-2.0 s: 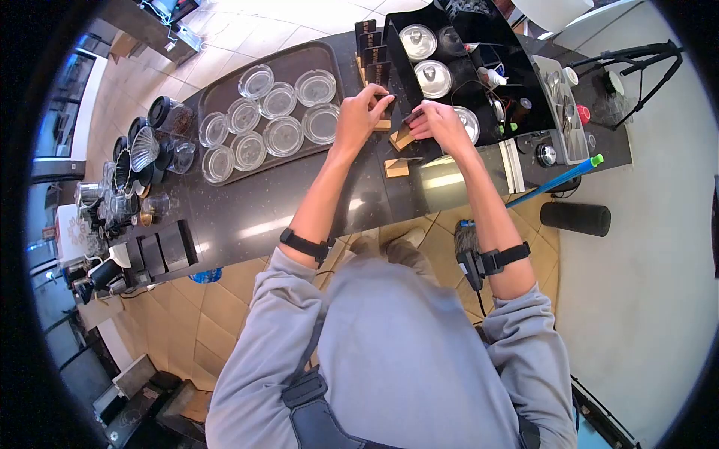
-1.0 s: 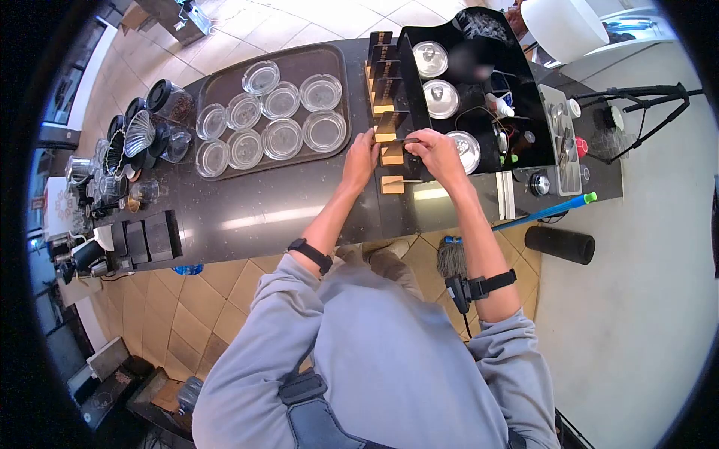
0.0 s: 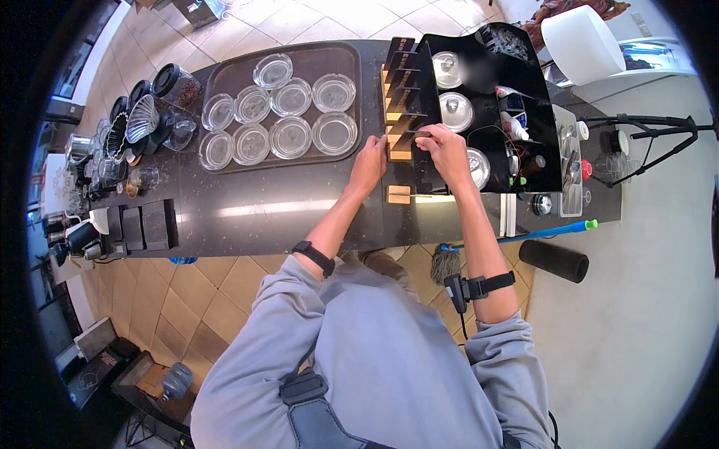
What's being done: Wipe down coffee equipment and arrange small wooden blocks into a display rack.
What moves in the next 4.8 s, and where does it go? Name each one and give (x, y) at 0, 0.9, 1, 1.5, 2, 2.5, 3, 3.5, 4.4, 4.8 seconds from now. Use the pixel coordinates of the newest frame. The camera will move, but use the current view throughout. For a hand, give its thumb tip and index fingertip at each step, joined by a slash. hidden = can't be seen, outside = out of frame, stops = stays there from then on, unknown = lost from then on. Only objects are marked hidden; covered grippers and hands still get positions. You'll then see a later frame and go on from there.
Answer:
wooden block stand with black card: (400, 194) (400, 194) (400, 194) (400, 194) (400, 194) (400, 194) (400, 179) (402, 171) (404, 163) (403, 161)
left hand: (382, 150)/(385, 137) (381, 148)/(383, 130) (381, 148)/(384, 129) (383, 148)/(384, 128) (385, 148)/(385, 127) (381, 150)/(378, 128) (385, 198)/(388, 173) (393, 183)/(389, 162) (391, 179)/(389, 166) (388, 175)/(388, 167)
right hand: (421, 139)/(420, 134) (419, 134)/(418, 129) (419, 134)/(418, 129) (421, 134)/(420, 128) (420, 134)/(419, 128) (441, 175)/(433, 154) (424, 180)/(423, 175) (414, 176)/(419, 166) (398, 196)/(405, 174) (402, 192)/(407, 172)

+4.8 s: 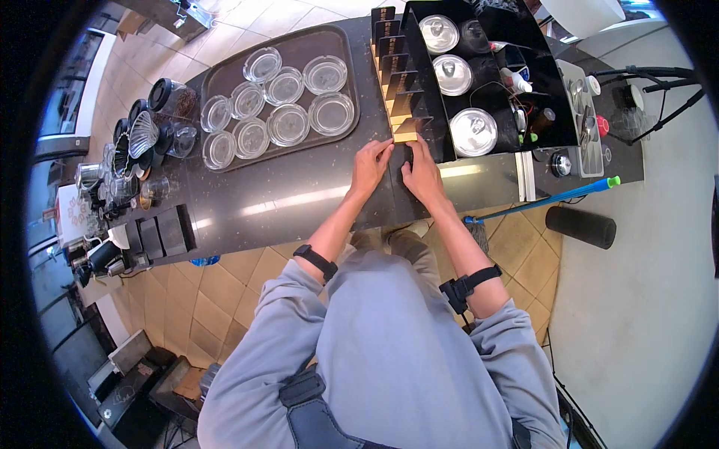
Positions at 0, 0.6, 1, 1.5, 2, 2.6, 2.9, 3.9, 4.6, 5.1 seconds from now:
left hand: (391, 148)/(391, 140) (390, 146)/(389, 139) (392, 145)/(390, 137) (394, 148)/(390, 139) (390, 204)/(389, 196) (325, 340)/(329, 337) (291, 364)/(297, 363) (255, 387)/(256, 387) (174, 370)/(175, 369) (165, 363)/(166, 361)
right hand: (408, 164)/(411, 142) (408, 165)/(409, 142) (412, 167)/(413, 142) (419, 170)/(417, 142) (421, 177)/(416, 151) (359, 249)/(353, 241) (318, 276)/(317, 274) (184, 324)/(187, 321) (157, 322)/(159, 320) (125, 316)/(127, 313)

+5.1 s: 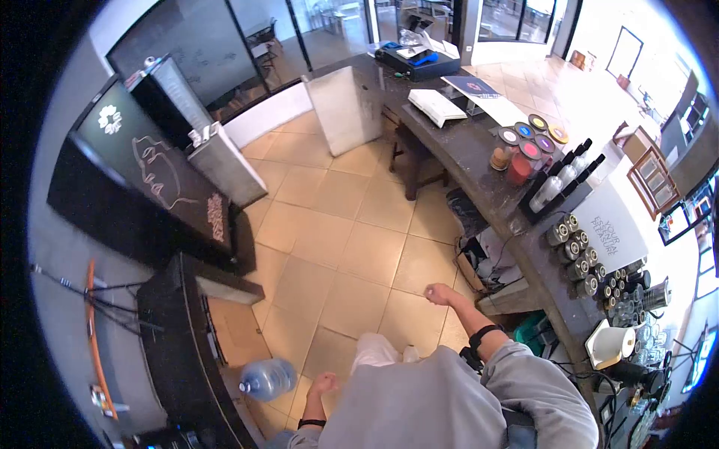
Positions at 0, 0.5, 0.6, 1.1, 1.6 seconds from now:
left hand: (333, 374)/(337, 374) (336, 239)/(335, 246) (346, 202)/(346, 209) (395, 131)/(397, 135) (427, 97)/(431, 102)
right hand: (426, 297)/(429, 298) (432, 190)/(430, 192) (434, 172)/(433, 172) (449, 117)/(451, 124) (456, 121)/(455, 124)

